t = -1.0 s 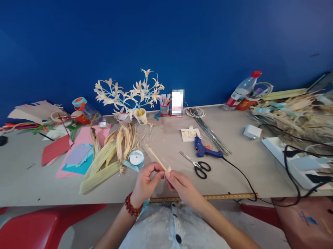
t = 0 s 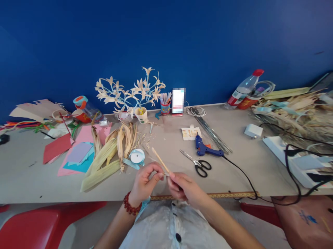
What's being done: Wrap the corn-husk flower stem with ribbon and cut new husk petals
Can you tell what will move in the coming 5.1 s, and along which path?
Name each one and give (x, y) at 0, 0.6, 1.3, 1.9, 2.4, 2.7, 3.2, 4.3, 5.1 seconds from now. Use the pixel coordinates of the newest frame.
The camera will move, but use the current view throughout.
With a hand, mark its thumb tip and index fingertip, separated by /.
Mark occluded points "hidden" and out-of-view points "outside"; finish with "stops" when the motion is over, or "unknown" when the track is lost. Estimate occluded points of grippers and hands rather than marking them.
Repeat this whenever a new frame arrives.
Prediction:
black-handled scissors: (197, 163) (197, 163) (197, 163) (197, 163) (197, 163) (197, 163) (197, 163) (197, 163) (173, 169)
thin wooden stick: (165, 167) (162, 168) (188, 161) (158, 169) (180, 158) (175, 154) stops
pale corn-husk petal: (166, 175) (173, 168) (167, 169) (160, 176) (172, 166) (164, 162) (163, 155) (155, 149) (156, 148)
left hand: (162, 173)/(162, 177) (161, 172)/(161, 176) (150, 169)/(151, 172) (157, 174)/(158, 178) (154, 171)/(155, 175) (154, 168)/(154, 169) (157, 164)/(157, 161) (158, 150)/(156, 152) (160, 149)/(159, 150)
right hand: (170, 172)/(177, 188) (170, 175)/(177, 190) (189, 165)/(194, 185) (163, 171)/(171, 189) (183, 159)/(183, 178) (177, 161)/(173, 156) (163, 163)/(162, 165) (200, 170)/(200, 168) (176, 176)/(175, 177)

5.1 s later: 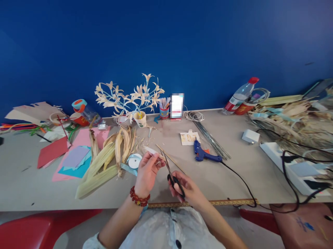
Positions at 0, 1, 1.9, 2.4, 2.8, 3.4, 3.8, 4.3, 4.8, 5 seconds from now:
black-handled scissors: (171, 176) (176, 171) (177, 161) (174, 170) (170, 176) (170, 178) (170, 178) (183, 161) (193, 160) (194, 164)
pale corn-husk petal: (155, 154) (154, 152) (168, 172) (164, 165) (162, 161) (162, 163) (162, 163) (167, 169) (171, 162) (167, 156)
left hand: (158, 154)/(157, 156) (158, 154)/(158, 156) (166, 171)/(165, 173) (162, 162)/(161, 163) (163, 161)/(162, 163) (163, 162)/(162, 165) (163, 162)/(161, 165) (166, 166)/(165, 171) (159, 156)/(160, 156) (167, 166)/(168, 167)
right hand: (174, 183)/(173, 184) (173, 176)/(176, 179) (170, 175)/(177, 164) (170, 175)/(175, 175) (167, 184)/(173, 184) (166, 185)/(173, 186) (165, 185)/(174, 188) (170, 173)/(176, 166) (177, 166)/(182, 161) (177, 166)/(183, 162)

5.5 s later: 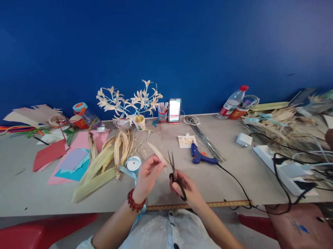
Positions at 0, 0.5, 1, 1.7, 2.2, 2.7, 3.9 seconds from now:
black-handled scissors: (174, 175) (172, 179) (172, 179) (173, 182) stops
left hand: (163, 162)/(163, 165) (165, 163)/(166, 166) (164, 163)/(165, 166) (165, 165)/(165, 168) (167, 167)/(167, 171) (167, 168)/(165, 172) (166, 170)/(165, 174)
right hand: (172, 183)/(175, 182) (172, 190)/(176, 188) (170, 189)/(176, 187) (171, 191)/(179, 189) stops

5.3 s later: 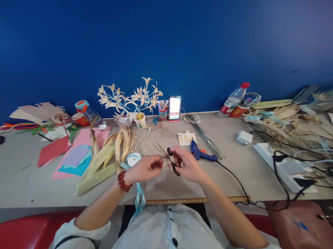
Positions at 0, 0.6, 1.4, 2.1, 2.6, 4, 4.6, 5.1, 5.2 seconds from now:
black-handled scissors: (171, 158) (176, 157) (181, 160) (174, 180) (174, 181) (175, 169) (173, 159) (166, 161) (166, 164)
pale corn-husk petal: (163, 156) (158, 156) (156, 154) (163, 158) (164, 161) (164, 154) (159, 150) (153, 153) (155, 150)
left hand: (160, 170)/(161, 170) (157, 156)/(159, 152) (158, 155)/(159, 157) (158, 154)/(160, 156) (161, 157)/(162, 161) (162, 150)/(163, 154) (154, 141)/(154, 143) (154, 146)/(155, 150) (156, 150)/(157, 153)
right hand: (170, 167)/(170, 158) (168, 165)/(175, 158) (170, 171)/(177, 163) (174, 190)/(180, 191) (171, 189)/(179, 190) (171, 174)/(180, 178) (169, 163)/(175, 167) (163, 167)/(169, 169) (164, 171)/(169, 173)

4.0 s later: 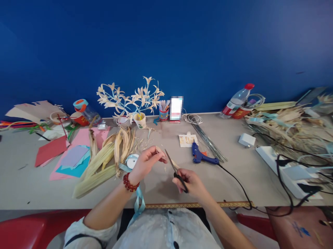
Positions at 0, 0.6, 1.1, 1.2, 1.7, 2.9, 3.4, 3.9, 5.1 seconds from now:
black-handled scissors: (176, 173) (174, 162) (167, 165) (167, 168) (170, 173) (171, 174) (181, 152) (186, 154) (171, 175)
pale corn-husk petal: (165, 158) (159, 153) (154, 156) (156, 154) (160, 158) (162, 161) (167, 165) (166, 163) (159, 157)
left hand: (163, 153)/(164, 157) (154, 143)/(155, 146) (155, 149)/(156, 153) (157, 153)/(158, 156) (162, 158)/(162, 163) (163, 160)/(162, 165) (167, 170)/(166, 173) (159, 159)/(162, 160) (162, 160)/(161, 162)
right hand: (172, 179)/(181, 182) (170, 167)/(176, 170) (164, 172)/(170, 173) (165, 176)/(170, 177) (168, 183)/(174, 182) (169, 183)/(177, 184) (170, 166)/(172, 157) (171, 163)/(175, 157) (167, 186)/(173, 184)

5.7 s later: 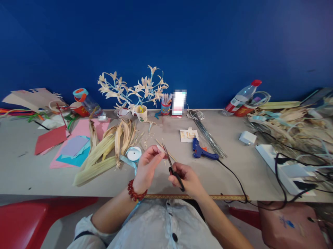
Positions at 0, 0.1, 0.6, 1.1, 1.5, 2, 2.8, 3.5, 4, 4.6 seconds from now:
black-handled scissors: (172, 168) (172, 168) (173, 170) (174, 171) (174, 171) (174, 170) (175, 171) (175, 172) (179, 160) (174, 158)
pale corn-husk petal: (161, 150) (161, 150) (161, 151) (162, 152) (164, 153) (164, 153) (164, 154) (165, 158) (163, 155) (160, 153)
left hand: (164, 153)/(163, 155) (164, 153)/(163, 155) (164, 154)/(163, 156) (165, 155)/(165, 158) (166, 156)/(165, 158) (166, 156)/(164, 158) (166, 157)/(164, 160) (169, 160)/(166, 163) (165, 157)/(164, 159) (160, 155)/(159, 158)
right hand: (168, 178)/(177, 177) (168, 178)/(177, 177) (169, 179)/(179, 178) (170, 181)/(179, 180) (169, 180)/(179, 179) (168, 180)/(180, 179) (169, 181)/(181, 179) (169, 182)/(181, 179) (173, 164)/(181, 166) (175, 163)/(178, 158)

